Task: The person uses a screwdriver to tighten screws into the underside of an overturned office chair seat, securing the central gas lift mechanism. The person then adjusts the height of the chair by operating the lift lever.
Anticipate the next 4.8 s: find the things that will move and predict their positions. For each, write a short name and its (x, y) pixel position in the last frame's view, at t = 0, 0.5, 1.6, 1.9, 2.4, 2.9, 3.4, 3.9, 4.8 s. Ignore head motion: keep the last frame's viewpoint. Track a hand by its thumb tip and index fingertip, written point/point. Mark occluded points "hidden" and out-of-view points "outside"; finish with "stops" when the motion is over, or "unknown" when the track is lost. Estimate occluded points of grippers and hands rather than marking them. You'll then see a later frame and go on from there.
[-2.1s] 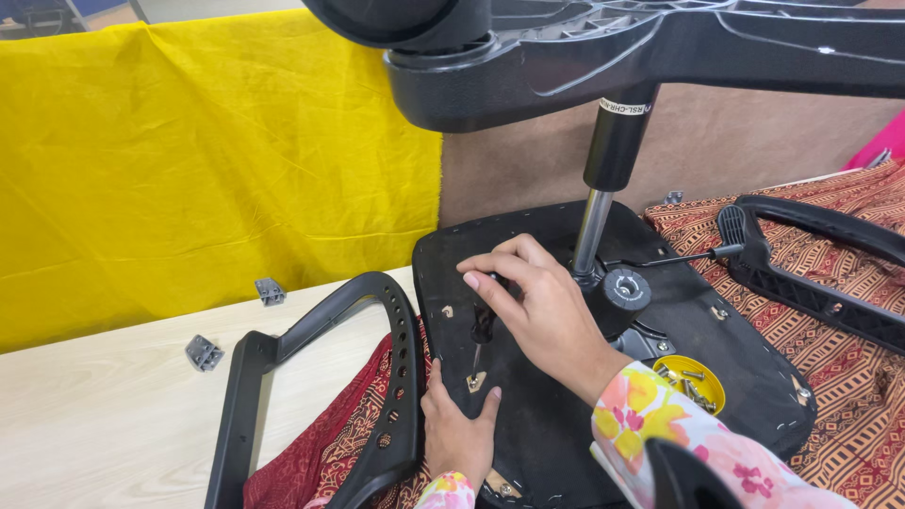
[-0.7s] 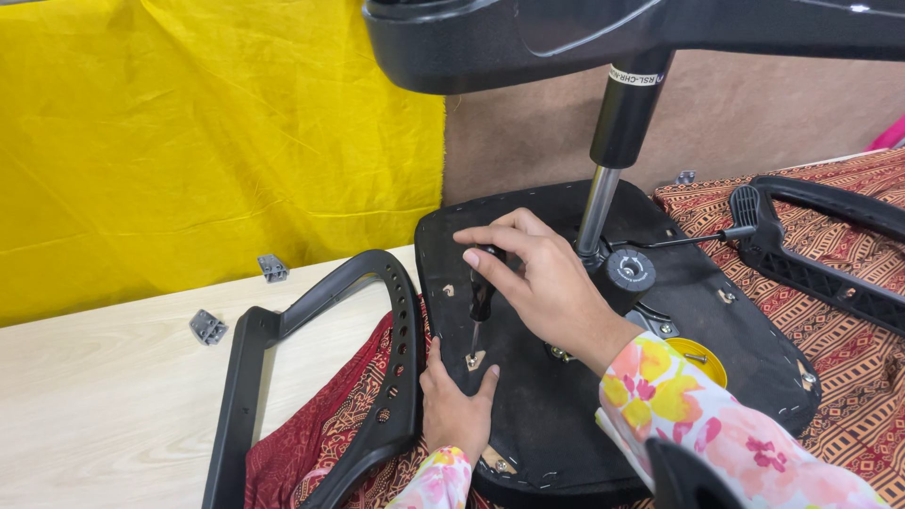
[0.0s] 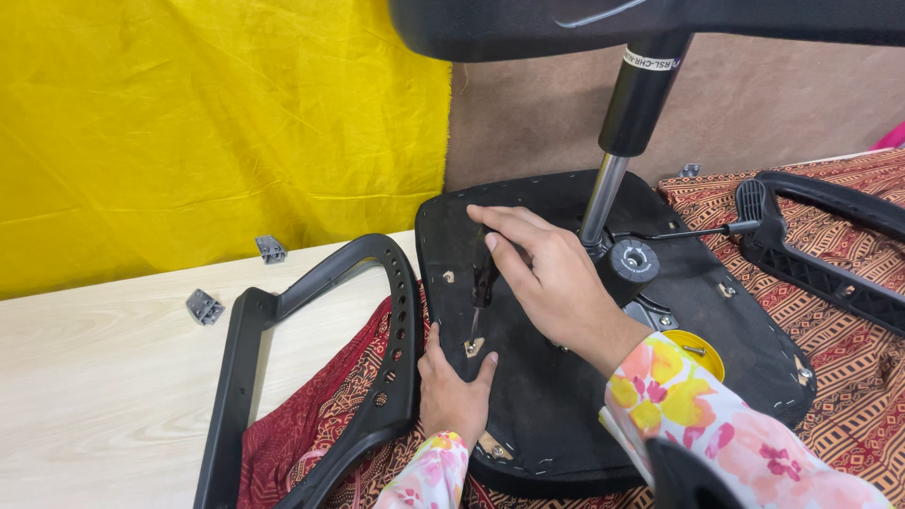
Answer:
right hand: (484, 237)/(466, 207) (487, 240)/(467, 213) (484, 249)/(480, 234) (503, 253)/(482, 206) (503, 246)/(490, 211) (483, 255)/(469, 230) (476, 259)/(462, 237) (475, 261)/(463, 237) (469, 263)/(458, 240)

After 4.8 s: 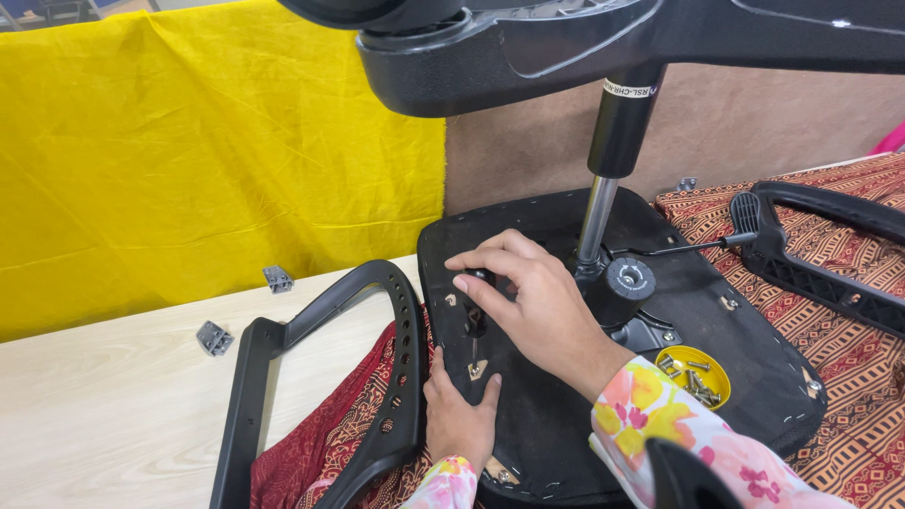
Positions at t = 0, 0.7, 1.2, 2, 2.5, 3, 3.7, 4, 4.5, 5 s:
right hand: (469, 289)/(458, 265) (484, 273)/(457, 242) (481, 277)/(457, 241) (480, 283)/(469, 254) (481, 281)/(469, 251) (478, 274)/(461, 247) (480, 283)/(465, 255) (487, 277)/(462, 239) (474, 279)/(463, 253) (478, 281)/(471, 263)

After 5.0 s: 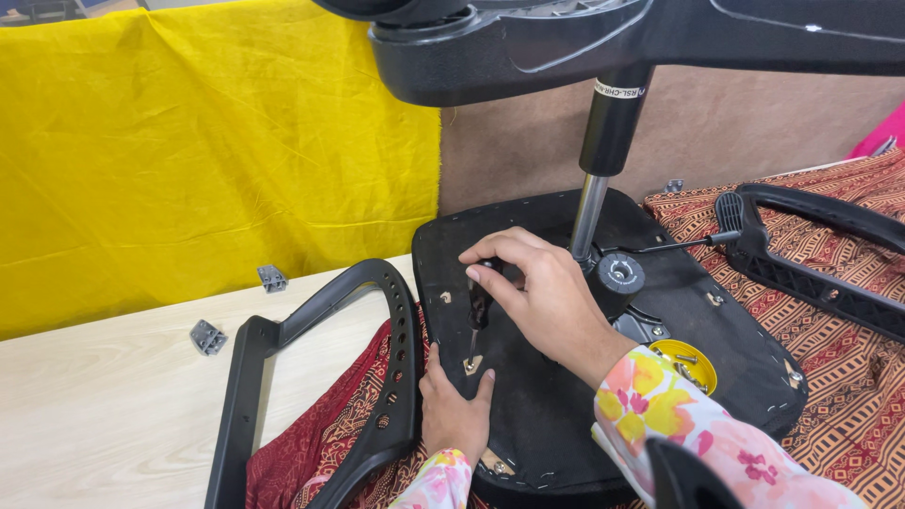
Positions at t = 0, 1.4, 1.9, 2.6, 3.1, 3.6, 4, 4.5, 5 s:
right hand: (477, 274)/(470, 257) (475, 266)/(454, 250) (469, 263)/(446, 235) (470, 275)/(455, 258) (467, 278)/(459, 259) (466, 276)/(457, 264) (473, 277)/(455, 266) (472, 278)/(467, 259) (470, 285)/(459, 263)

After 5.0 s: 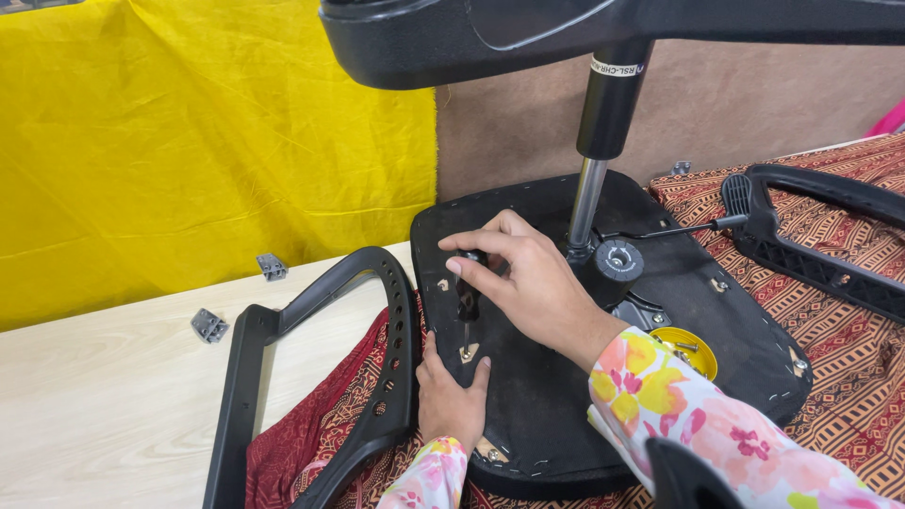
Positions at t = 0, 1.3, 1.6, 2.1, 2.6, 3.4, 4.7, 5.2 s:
right hand: (464, 272)/(453, 249) (462, 259)/(442, 238) (459, 261)/(433, 231) (469, 259)/(438, 230) (460, 274)/(462, 273) (467, 263)/(442, 231) (452, 273)/(461, 269) (443, 274)/(441, 269)

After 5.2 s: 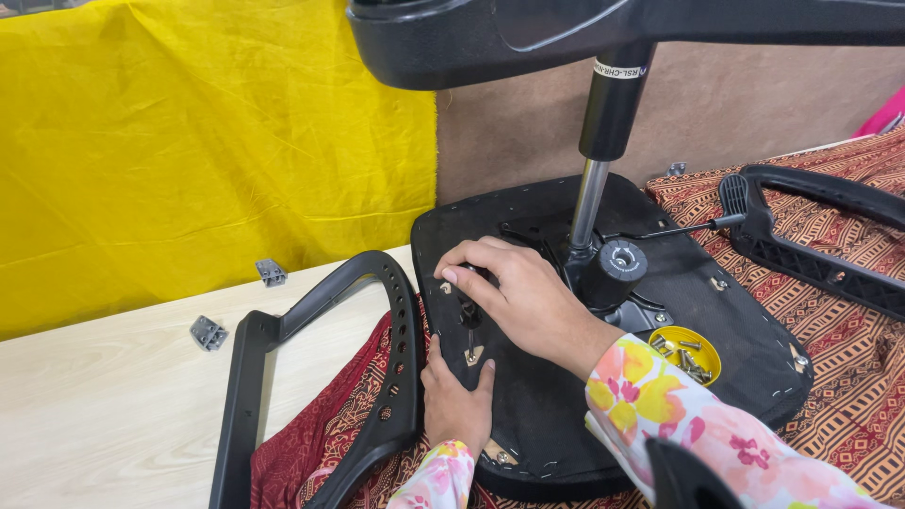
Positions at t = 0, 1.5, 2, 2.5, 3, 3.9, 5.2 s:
black-handled screwdriver: (470, 314) (475, 309) (471, 308) (471, 306) (467, 308) (478, 312) (542, 350)
left hand: (492, 363)/(430, 337) (491, 361)/(429, 333) (491, 362)/(430, 334) (490, 362)/(430, 333) (488, 362)/(429, 335) (488, 363)/(434, 332) (482, 364)/(467, 353)
right hand: (453, 276)/(449, 272) (474, 258)/(450, 238) (469, 263)/(440, 229) (467, 261)/(444, 225) (464, 258)/(440, 221) (450, 284)/(469, 259) (556, 388)/(562, 375)

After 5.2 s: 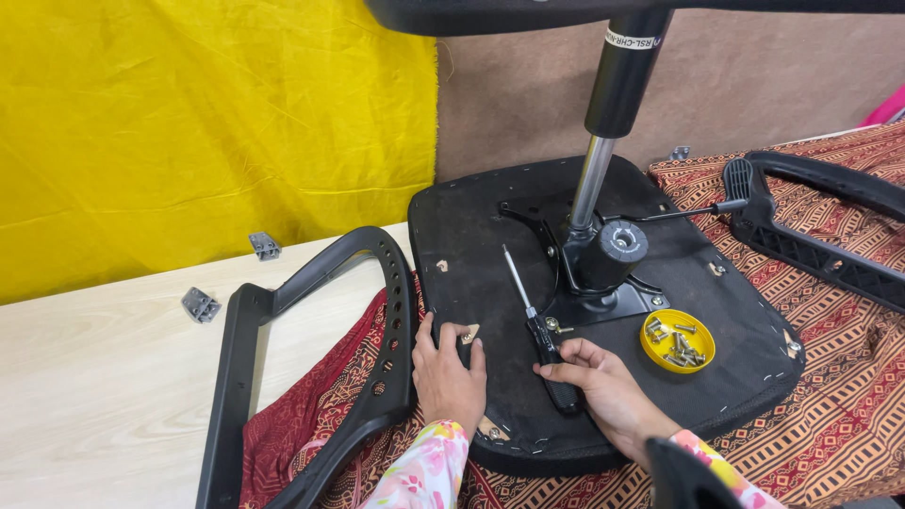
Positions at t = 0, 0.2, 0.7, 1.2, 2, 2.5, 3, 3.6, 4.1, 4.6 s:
black-handled screwdriver: (539, 331) (542, 333) (676, 327) (731, 335) (581, 311) (514, 307) (515, 306) (517, 306) (517, 304) (479, 234)
small metal screw: hidden hidden hidden hidden (475, 293) (438, 265) stops
left hand: (478, 343)/(464, 332) (479, 346)/(464, 333) (608, 340)/(607, 323) (646, 322)/(637, 317) (481, 296)/(472, 285) (439, 270)/(431, 249) (438, 259)/(440, 250) (436, 261)/(436, 256) stops
right hand: (551, 368)/(558, 356) (549, 374)/(552, 347) (645, 344)/(648, 337) (696, 347)/(696, 341) (564, 337)/(564, 331) (509, 326)/(504, 324) (511, 326)/(504, 322) (512, 327)/(506, 323) (511, 323)/(507, 322) (491, 245)/(484, 218)

